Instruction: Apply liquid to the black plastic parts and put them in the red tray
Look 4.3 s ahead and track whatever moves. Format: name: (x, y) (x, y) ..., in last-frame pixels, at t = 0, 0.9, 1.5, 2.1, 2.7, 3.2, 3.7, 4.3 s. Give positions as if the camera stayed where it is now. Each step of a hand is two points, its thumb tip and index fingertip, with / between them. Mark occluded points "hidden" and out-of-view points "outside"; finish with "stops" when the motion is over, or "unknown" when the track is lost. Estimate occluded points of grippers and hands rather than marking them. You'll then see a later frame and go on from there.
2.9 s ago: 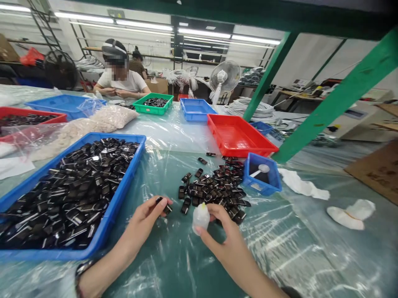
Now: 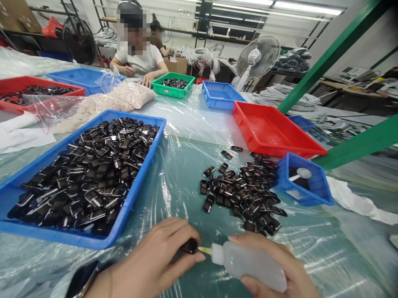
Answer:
translucent squeeze bottle with yellow nozzle: (249, 264) (250, 265) (243, 220) (234, 213) (234, 213) (234, 213) (233, 218) (232, 218)
small black plastic part: (189, 246) (191, 247) (172, 205) (188, 231) (200, 258) hidden hidden hidden
small black plastic part: (203, 187) (203, 187) (203, 187) (203, 187) (203, 187) (203, 187) (199, 194) (191, 205)
left hand: (202, 251)/(199, 252) (201, 258)/(204, 245) (176, 203)/(180, 202) (191, 233)/(201, 224) (204, 268)/(214, 254) unknown
right hand: (238, 269)/(232, 241) (240, 269)/(232, 240) (237, 225)/(234, 210) (220, 240)/(212, 241) (208, 254)/(212, 254) (250, 224)/(268, 202) (235, 222)/(235, 210) (233, 224)/(233, 211)

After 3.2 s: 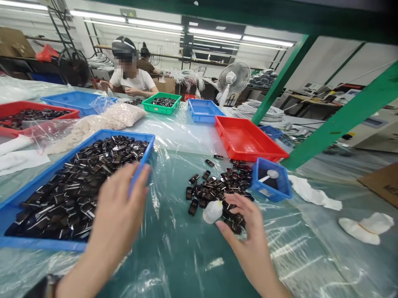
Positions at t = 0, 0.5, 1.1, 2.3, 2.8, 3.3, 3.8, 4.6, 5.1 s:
translucent squeeze bottle with yellow nozzle: (213, 212) (212, 216) (211, 216) (226, 239) (223, 245) (223, 247) stops
small black plastic part: (189, 193) (184, 199) (176, 208) (175, 220) (177, 227) (179, 235) stops
right hand: (223, 218)/(234, 198) (213, 219)/(213, 209) (212, 221)/(213, 211) (218, 243)/(214, 223) (213, 250)/(211, 227) (213, 259)/(208, 228) (216, 259)/(211, 233) (219, 256)/(213, 234) unknown

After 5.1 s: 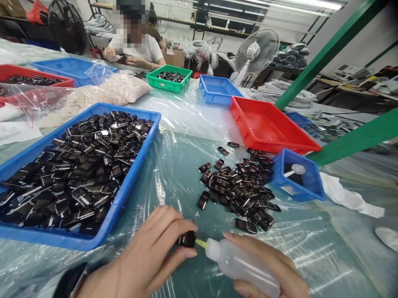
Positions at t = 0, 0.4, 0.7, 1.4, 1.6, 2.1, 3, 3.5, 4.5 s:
translucent squeeze bottle with yellow nozzle: (245, 263) (245, 264) (245, 263) (249, 264) (250, 266) (252, 268) (255, 261) (255, 257) (253, 256)
small black plastic part: (187, 239) (187, 242) (188, 244) (190, 250) (191, 250) (192, 254) (194, 237) (193, 241) (194, 251)
left hand: (192, 246)/(198, 233) (193, 253)/(199, 237) (194, 255)/(199, 238) (197, 263)/(200, 241) (197, 263)/(201, 244) (201, 264)/(203, 246) (185, 238)/(203, 225) (189, 244)/(202, 229) (194, 256)/(203, 239)

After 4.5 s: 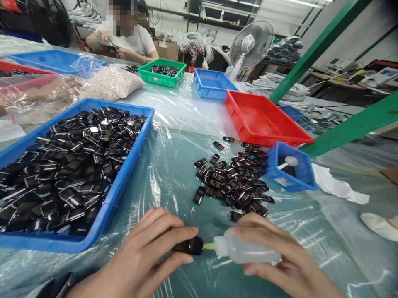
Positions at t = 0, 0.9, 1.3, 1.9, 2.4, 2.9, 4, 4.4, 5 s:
translucent squeeze bottle with yellow nozzle: (246, 248) (241, 247) (240, 247) (243, 233) (226, 208) (226, 208) (226, 208) (226, 208) (238, 217)
small black plastic part: (189, 246) (185, 244) (185, 245) (177, 222) (172, 212) (176, 221) (183, 254) hidden hidden
small black plastic part: (199, 195) (199, 195) (199, 195) (199, 195) (199, 195) (199, 195) (199, 195) (199, 195) (189, 195)
left hand: (189, 252)/(198, 234) (185, 249)/(193, 234) (186, 251)/(193, 235) (177, 228)/(187, 214) (174, 217)/(182, 205) (174, 224)/(186, 214) (180, 260)/(197, 245) (132, 185)/(125, 155) (194, 199)/(198, 199)
right hand: (239, 261)/(227, 234) (231, 260)/(225, 228) (234, 262)/(227, 229) (237, 241)/(230, 210) (231, 229)/(226, 222) (194, 223)/(190, 231) (195, 260)/(189, 238) (233, 211)/(251, 188) (227, 221)/(225, 203)

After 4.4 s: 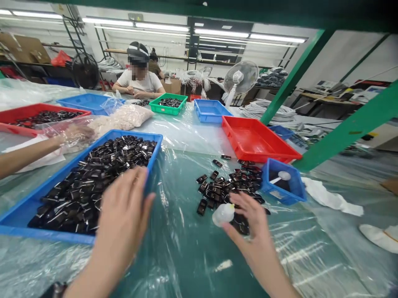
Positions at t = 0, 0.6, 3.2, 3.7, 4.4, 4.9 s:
translucent squeeze bottle with yellow nozzle: (223, 214) (231, 221) hidden hidden (231, 239) (233, 243)
small black plastic part: (202, 207) (193, 206) (188, 235) stops
left hand: (152, 193)/(147, 172) (197, 208)/(200, 209) (188, 235)/(195, 227) (189, 238)/(195, 223) (188, 237)/(196, 222) (188, 238)/(196, 225)
right hand: (228, 217)/(240, 196) (224, 225)/(222, 211) unknown

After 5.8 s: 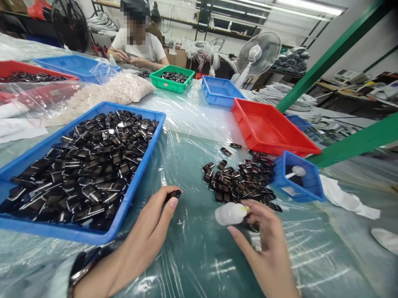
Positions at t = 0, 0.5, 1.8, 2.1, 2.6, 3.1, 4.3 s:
translucent squeeze bottle with yellow nozzle: (231, 214) (229, 215) (229, 215) (232, 216) (238, 225) (237, 229) (247, 247)
small black plastic part: (173, 195) (177, 207) hidden hidden hidden hidden hidden
small black plastic part: hidden hidden hidden hidden (211, 183) (184, 215) (193, 214)
small black plastic part: (208, 166) (208, 166) (208, 166) (209, 167) (199, 156) stops
left hand: (176, 197)/(180, 193) (178, 210)/(186, 201) unknown
right hand: (234, 226)/(241, 211) (184, 221)/(174, 229) (260, 224)/(283, 204) (225, 219)/(226, 206) (232, 230)/(232, 213) (231, 233)/(229, 216) (234, 248)/(235, 227)

